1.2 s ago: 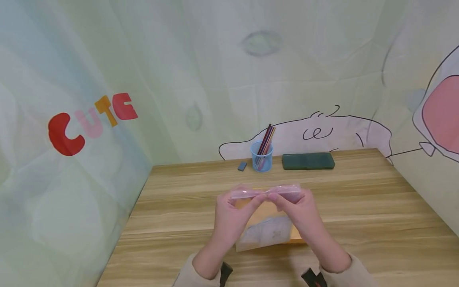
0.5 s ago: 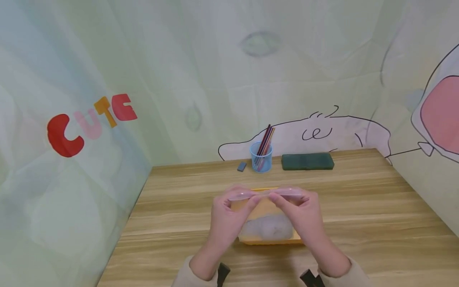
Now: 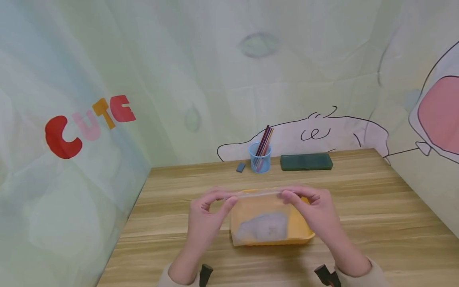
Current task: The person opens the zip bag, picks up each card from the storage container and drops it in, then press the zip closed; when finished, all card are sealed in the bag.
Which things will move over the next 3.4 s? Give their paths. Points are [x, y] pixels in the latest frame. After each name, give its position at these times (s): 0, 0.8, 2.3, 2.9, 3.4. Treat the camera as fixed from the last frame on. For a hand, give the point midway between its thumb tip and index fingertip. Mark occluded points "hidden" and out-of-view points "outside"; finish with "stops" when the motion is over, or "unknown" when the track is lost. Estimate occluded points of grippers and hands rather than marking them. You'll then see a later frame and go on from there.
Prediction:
clear zip bag with white cards: [260, 218] [247, 215] [198, 206] [200, 218] [203, 221]
left hand: [230, 197] [212, 186] [175, 178] [182, 193] [184, 198]
right hand: [273, 192] [252, 206] [209, 227] [211, 233] [211, 239]

